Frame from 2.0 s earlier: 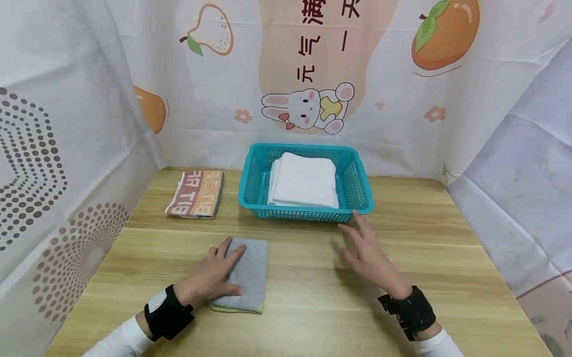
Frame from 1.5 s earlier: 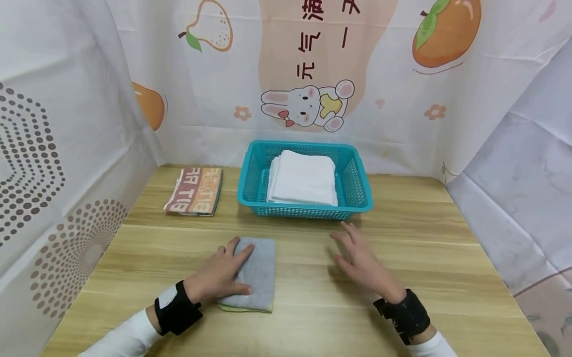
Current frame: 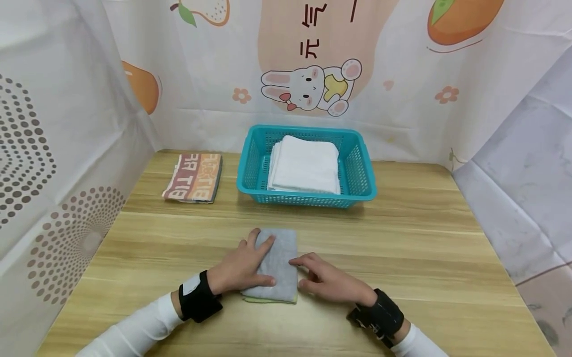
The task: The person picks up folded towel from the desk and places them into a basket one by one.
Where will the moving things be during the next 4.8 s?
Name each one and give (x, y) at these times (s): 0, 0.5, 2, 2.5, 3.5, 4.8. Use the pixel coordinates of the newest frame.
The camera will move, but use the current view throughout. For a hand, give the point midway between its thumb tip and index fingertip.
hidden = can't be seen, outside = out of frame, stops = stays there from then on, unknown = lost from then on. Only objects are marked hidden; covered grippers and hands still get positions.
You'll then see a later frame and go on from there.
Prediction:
folded grey towel with green edge: (272, 266) (278, 269) (286, 273) (286, 272) (295, 236) (308, 174)
left hand: (279, 260) (284, 263) (290, 275) (288, 272) (295, 237) (304, 170)
right hand: (299, 275) (295, 273) (299, 269) (299, 267) (311, 239) (325, 175)

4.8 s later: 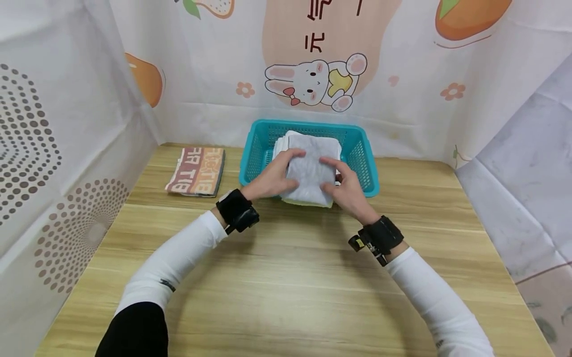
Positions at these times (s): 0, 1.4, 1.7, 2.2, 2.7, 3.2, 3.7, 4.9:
right hand: (327, 172) (328, 161) (327, 163) (324, 163) (324, 163) (324, 160) (326, 175) (316, 215)

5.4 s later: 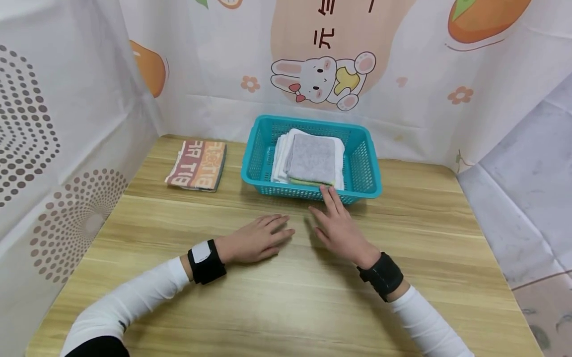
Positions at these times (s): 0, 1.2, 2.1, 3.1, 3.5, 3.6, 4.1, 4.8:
folded pink and orange lettered towel: (198, 165) (198, 165) (195, 165) (193, 176) (192, 180) (192, 181) (194, 185) (195, 186)
left hand: (290, 241) (230, 178) (211, 171) unknown

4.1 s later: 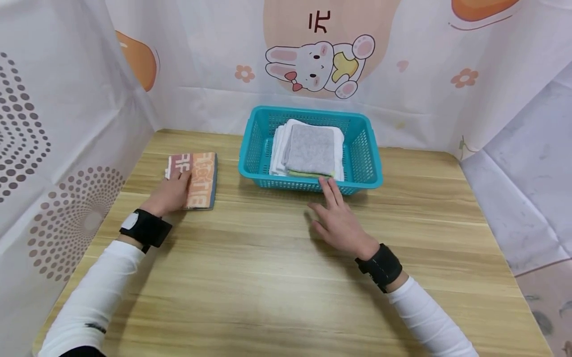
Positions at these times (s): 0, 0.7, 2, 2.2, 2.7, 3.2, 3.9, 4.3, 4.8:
folded pink and orange lettered towel: (190, 180) (191, 181) (197, 196) (197, 197) (200, 200) (202, 203) (206, 206) (210, 211) (213, 213)
left hand: (192, 178) (186, 179) (194, 193) (195, 194) (196, 198) (199, 201) (202, 206) (207, 210) (210, 213)

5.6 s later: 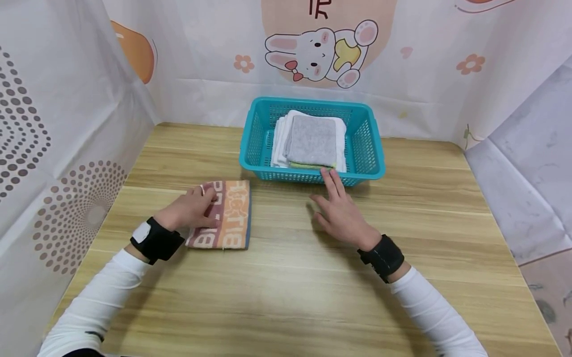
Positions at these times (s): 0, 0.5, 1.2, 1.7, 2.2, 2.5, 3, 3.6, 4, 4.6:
folded pink and orange lettered towel: (221, 214) (226, 218) (234, 224) (244, 230) (253, 234) (256, 236) (258, 236) (267, 236) (271, 237) (281, 237)
left hand: (220, 213) (223, 217) (232, 223) (242, 228) (252, 232) (255, 233) (258, 234) (248, 226) (254, 228) (264, 231)
right hand: (319, 206) (319, 206) (320, 206) (321, 205) (320, 215) (320, 217) (318, 222) (309, 231) stops

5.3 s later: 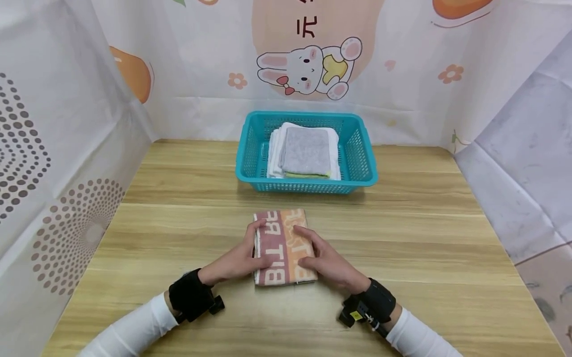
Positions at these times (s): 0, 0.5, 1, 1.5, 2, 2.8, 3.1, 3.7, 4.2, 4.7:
folded pink and orange lettered towel: (283, 247) (284, 246) (283, 245) (283, 245) (284, 247) (284, 248) (284, 247) (284, 244) (290, 237) (293, 229)
left hand: (273, 241) (280, 247) (280, 250) (281, 256) (278, 252) (275, 252) (274, 252) (274, 249) (279, 242) (282, 234)
right hand: (301, 246) (300, 251) (300, 250) (300, 249) (302, 250) (305, 251) (304, 250) (305, 248) (311, 242) (316, 235)

